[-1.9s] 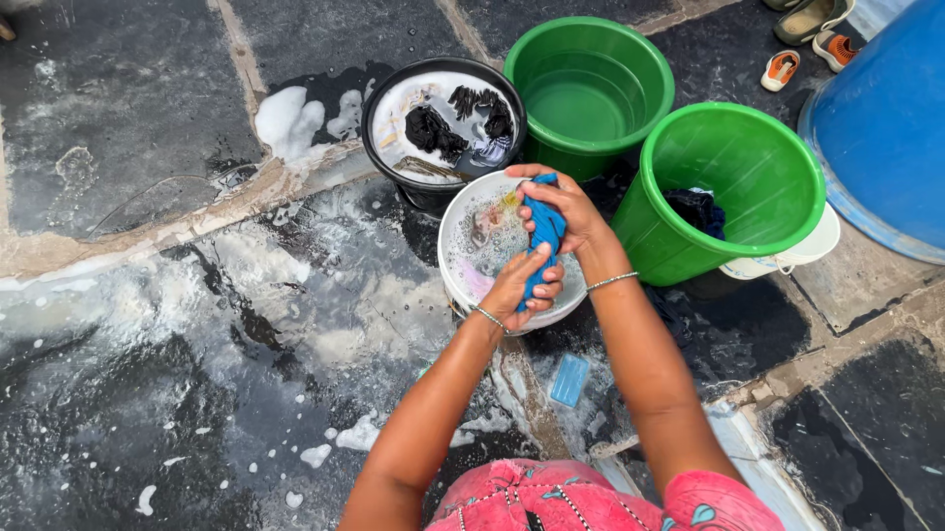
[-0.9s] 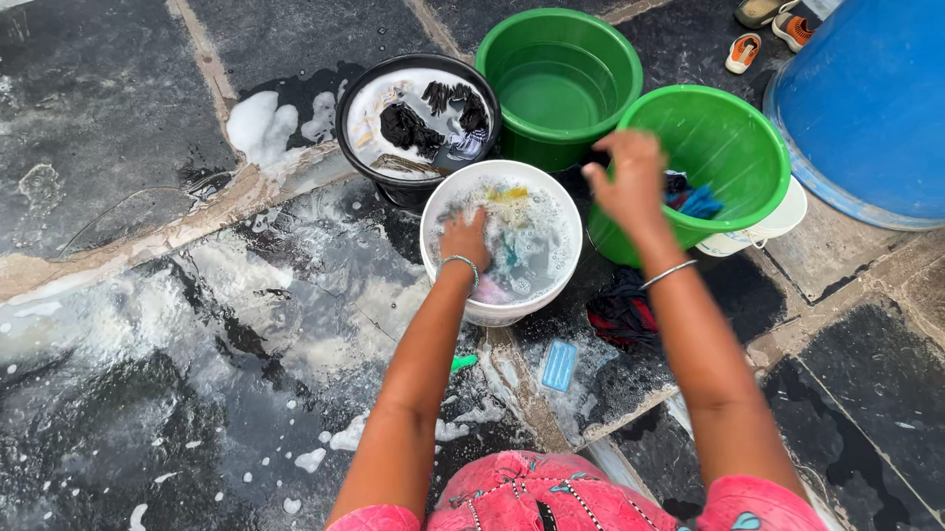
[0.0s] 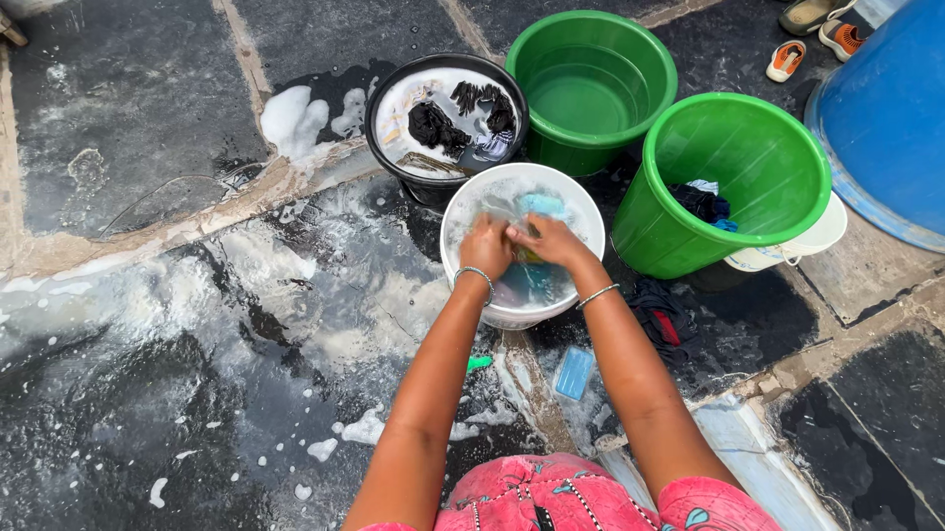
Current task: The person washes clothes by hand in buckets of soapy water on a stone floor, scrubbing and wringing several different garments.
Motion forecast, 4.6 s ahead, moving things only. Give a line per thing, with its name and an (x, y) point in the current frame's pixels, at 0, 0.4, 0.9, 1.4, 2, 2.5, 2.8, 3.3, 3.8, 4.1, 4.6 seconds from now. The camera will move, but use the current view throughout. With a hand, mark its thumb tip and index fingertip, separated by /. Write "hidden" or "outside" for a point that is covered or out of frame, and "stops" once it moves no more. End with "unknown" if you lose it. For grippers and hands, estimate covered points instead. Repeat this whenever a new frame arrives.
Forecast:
mustard yellow garment: (523, 246) (515, 208) (509, 247) (521, 197) (494, 230) (511, 238) (516, 205) (521, 211) (536, 211) (548, 221) (527, 217)
left hand: (511, 243)/(509, 233) (480, 204)/(482, 195) (507, 256)/(500, 244) (491, 142)/(490, 133) (506, 268)/(507, 267) (559, 182)/(549, 151) (558, 238)/(522, 176) (495, 196)/(559, 206) (524, 193)/(540, 183) (541, 232)/(568, 226) (547, 226)/(526, 220)
right hand: (510, 240)/(526, 225) (531, 210)/(545, 199) (528, 254)/(519, 237) (566, 130)/(591, 140) (538, 262)/(523, 252) (532, 204)/(524, 162) (537, 127)/(530, 127) (536, 152)/(521, 131) (565, 200)/(556, 190) (540, 159)/(526, 150) (517, 161)/(526, 163)

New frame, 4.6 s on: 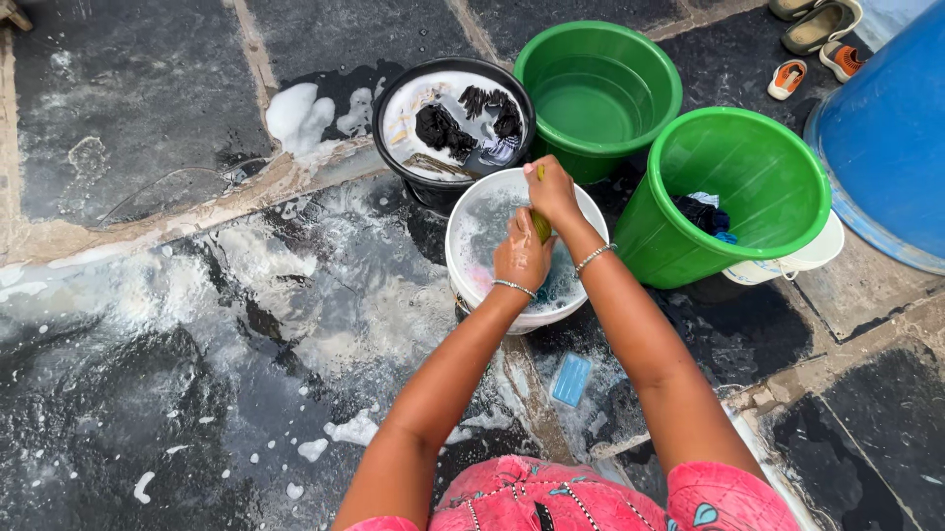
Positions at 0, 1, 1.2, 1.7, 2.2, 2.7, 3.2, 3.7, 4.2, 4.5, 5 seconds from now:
mustard yellow garment: (540, 221) (556, 227) (553, 225) (679, 175) hidden hidden hidden hidden hidden hidden hidden
light blue child's top: hidden hidden hidden hidden (523, 244) (539, 203) (518, 234) (531, 252) (522, 224) (524, 265) (547, 186)
left hand: (553, 232)/(533, 225) (575, 250)/(562, 264) (555, 247)/(540, 239) (599, 236)/(581, 205) (507, 282)/(507, 265) (522, 245)/(479, 202) (509, 242)/(496, 234) (518, 237)/(515, 214) (487, 207)/(490, 196) (502, 253)/(499, 243) (488, 115)/(486, 106)
right hand: (526, 165)/(536, 168) (548, 138)/(552, 179) (549, 145)/(551, 180) (675, 106)/(669, 140) (535, 253)/(530, 222) (559, 181)/(544, 166) (528, 253)/(537, 241) (537, 226)/(531, 204) (547, 242)/(546, 214) (549, 262)/(547, 252) (596, 134)/(617, 133)

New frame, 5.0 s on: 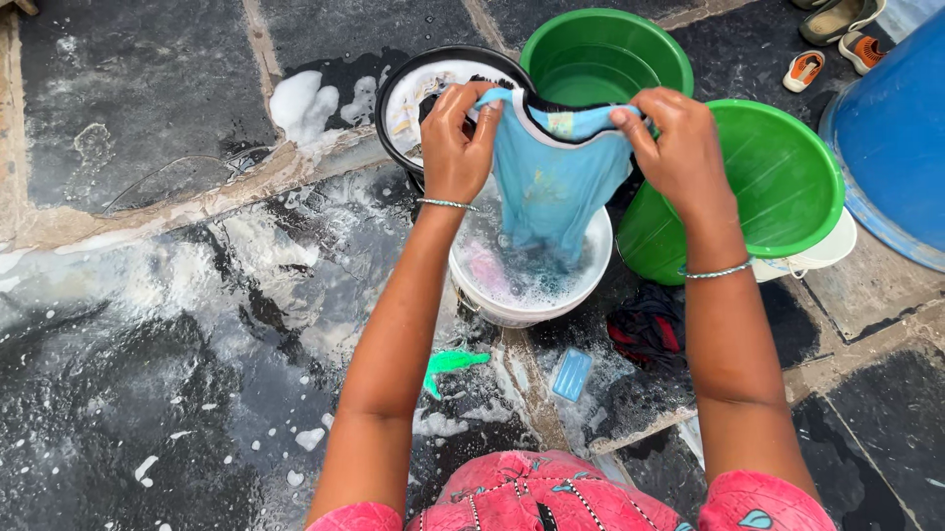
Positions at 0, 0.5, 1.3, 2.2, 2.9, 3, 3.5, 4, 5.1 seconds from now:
light blue child's top: (554, 174) (519, 243) (553, 168) (534, 189) (558, 196) (551, 204) (544, 189) (573, 214) (714, 220)
left hand: (494, 100)/(493, 90) (506, 251)/(506, 249) (497, 171)/(535, 180) (511, 184)/(554, 190) (559, 222)/(571, 230) (564, 232)/(561, 236) (552, 209)/(552, 211) (574, 231)/(593, 249) (515, 271)/(506, 242)
right hand: (605, 120)/(628, 119) (550, 250)/(537, 244) (556, 88)/(563, 40) (539, 221)/(525, 194) (542, 157)/(532, 135) (525, 168)/(518, 155) (571, 157)/(565, 125) (571, 136)/(558, 160) (597, 183)/(599, 182)

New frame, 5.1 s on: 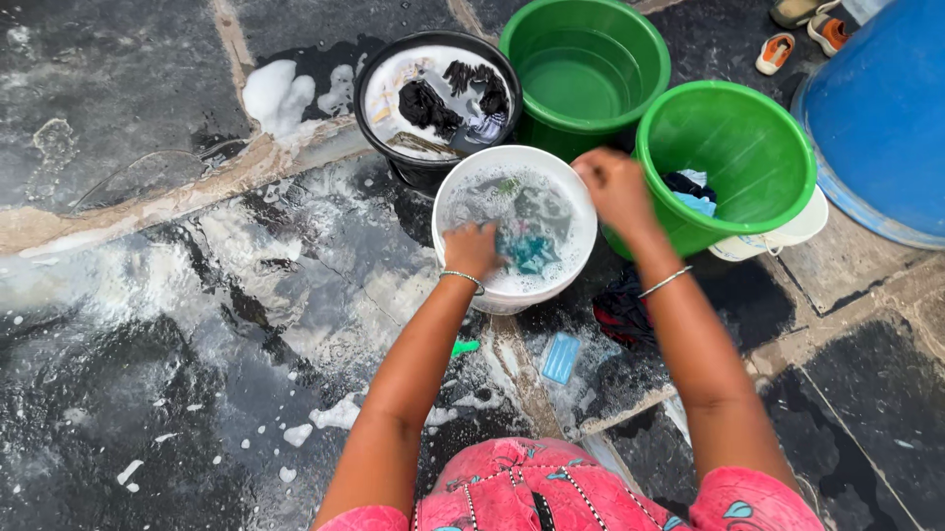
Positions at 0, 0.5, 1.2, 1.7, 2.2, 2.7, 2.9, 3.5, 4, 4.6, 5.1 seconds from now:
dark green shirt with red trim: (502, 195) (510, 209) (487, 216) (500, 208) (512, 206) (531, 196) (517, 222) (546, 137) (519, 219) (539, 128) (516, 194)
left hand: (501, 262)/(490, 233) (497, 238)/(481, 219) (465, 194)/(440, 165) (484, 212)/(475, 196) (469, 188)/(466, 181) (475, 151)/(484, 143) (504, 243)/(501, 237) (496, 24)/(488, 27) (507, 239)/(511, 230) (485, 167)/(551, 190) (515, 163)/(539, 170)
right hand: (578, 170)/(580, 169) (525, 198)/(527, 179) (507, 195)/(512, 182) (512, 183)/(513, 173) (537, 201)/(549, 189) (593, 191)/(579, 168) (542, 244)/(531, 234) (630, 51)/(633, 44) (532, 237)/(524, 222) (568, 7)/outside (538, 239)/(536, 210)

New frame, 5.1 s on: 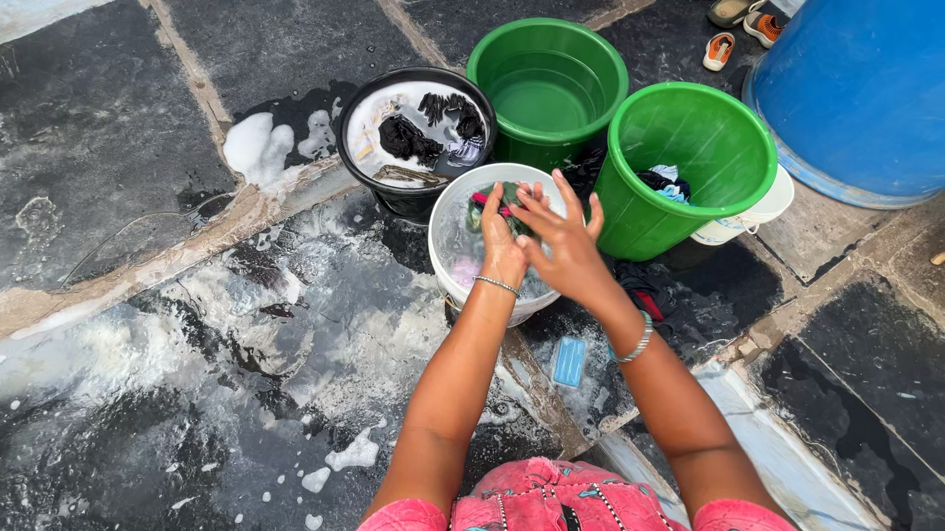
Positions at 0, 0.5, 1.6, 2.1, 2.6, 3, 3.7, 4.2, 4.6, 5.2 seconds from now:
dark green shirt with red trim: (499, 208) (535, 210) (531, 221) (571, 203) (669, 194) stops
dark teal garment: hidden hidden hidden hidden (508, 278) (531, 206) (501, 213) (520, 209) (505, 257) (505, 231)
pale pink garment: (465, 271) (465, 271) (465, 271) (465, 271) (478, 264) (483, 262) (457, 232) stops
left hand: (495, 178)/(519, 182) (535, 218)/(558, 226) (544, 236)/(543, 238) (557, 233)/(534, 203) (478, 273)/(481, 262) (476, 243)/(464, 232) (506, 265)/(497, 246) (491, 202)/(479, 184) (479, 246)/(483, 241) (485, 200)/(484, 195)
right hand: (529, 246)/(523, 219) (518, 168)/(505, 158) (504, 154)/(515, 181) (544, 134)/(548, 156) (517, 289)/(514, 267) (531, 186)/(536, 184) (500, 216)/(514, 205) (534, 169)/(547, 167) (524, 243)/(526, 233) (537, 203)/(536, 191)

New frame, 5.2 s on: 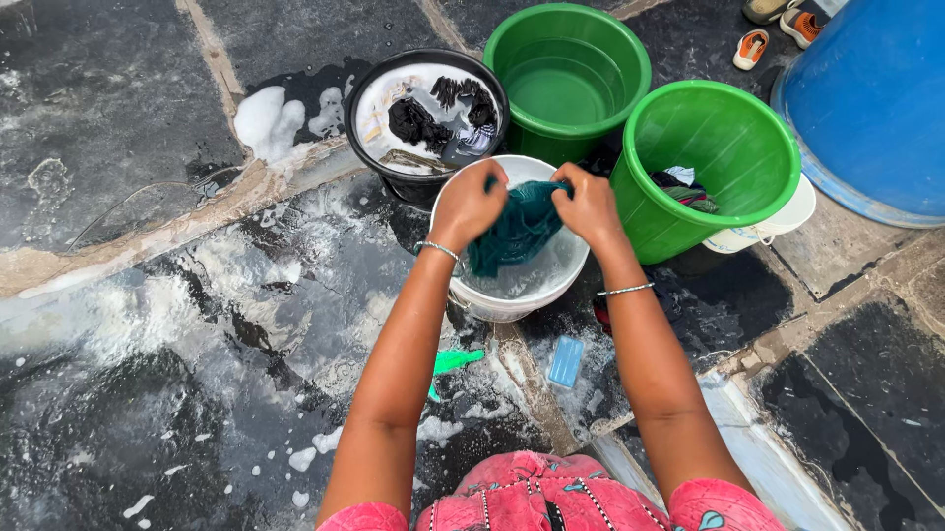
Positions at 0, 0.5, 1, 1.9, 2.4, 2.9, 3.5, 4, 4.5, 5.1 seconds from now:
dark teal garment: (517, 226) (498, 261) (509, 248) (517, 222) (542, 202) (523, 186) (711, 163) (670, 166) stops
pale pink garment: (468, 223) (468, 223) (468, 223) (468, 223) (468, 223) (468, 223) (478, 227) (483, 245) (528, 198) (511, 255)
left hand: (498, 191)/(498, 186) (491, 231)/(489, 231) (538, 170)/(528, 178) (511, 199)/(525, 204) (560, 226)/(556, 239) (536, 235)/(525, 238) (466, 225)/(468, 207) (471, 234)/(459, 206) (522, 201)/(520, 201) (491, 240)/(494, 234)
right hand: (553, 196)/(552, 185) (549, 236)/(538, 219) (532, 216)/(517, 152) (559, 205)/(556, 202) (522, 181)/(508, 174) (518, 186)/(516, 189) (633, 133)/(646, 111) (493, 247)/(477, 240) (528, 171)/(522, 145) (534, 242)/(529, 235)

